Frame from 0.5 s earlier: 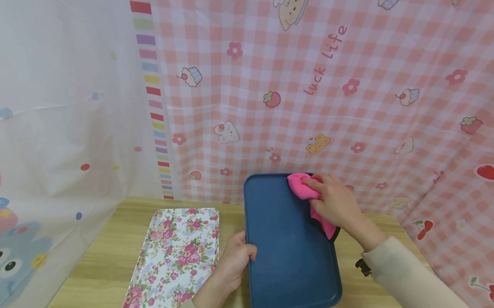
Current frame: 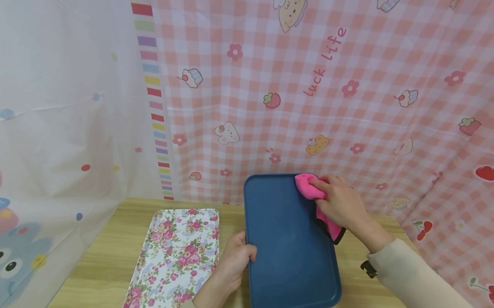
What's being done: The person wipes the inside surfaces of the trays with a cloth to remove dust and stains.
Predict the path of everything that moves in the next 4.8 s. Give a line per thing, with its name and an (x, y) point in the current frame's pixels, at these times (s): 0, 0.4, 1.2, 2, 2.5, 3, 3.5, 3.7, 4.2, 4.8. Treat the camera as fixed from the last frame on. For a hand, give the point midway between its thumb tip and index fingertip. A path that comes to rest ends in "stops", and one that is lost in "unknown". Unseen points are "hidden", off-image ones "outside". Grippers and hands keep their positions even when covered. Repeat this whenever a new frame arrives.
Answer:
pink cleaning cloth: (311, 188) (312, 197) (315, 224) (318, 251) (319, 266) (320, 280) (324, 290) (326, 292) (331, 292) (356, 280)
left hand: (258, 244) (257, 244) (257, 244) (256, 244) (254, 244) (254, 242) (255, 243) (255, 243) (255, 243) (251, 237)
right hand: (310, 187) (312, 197) (314, 224) (317, 249) (317, 264) (318, 276) (316, 290) (316, 295) (324, 297) (353, 277)

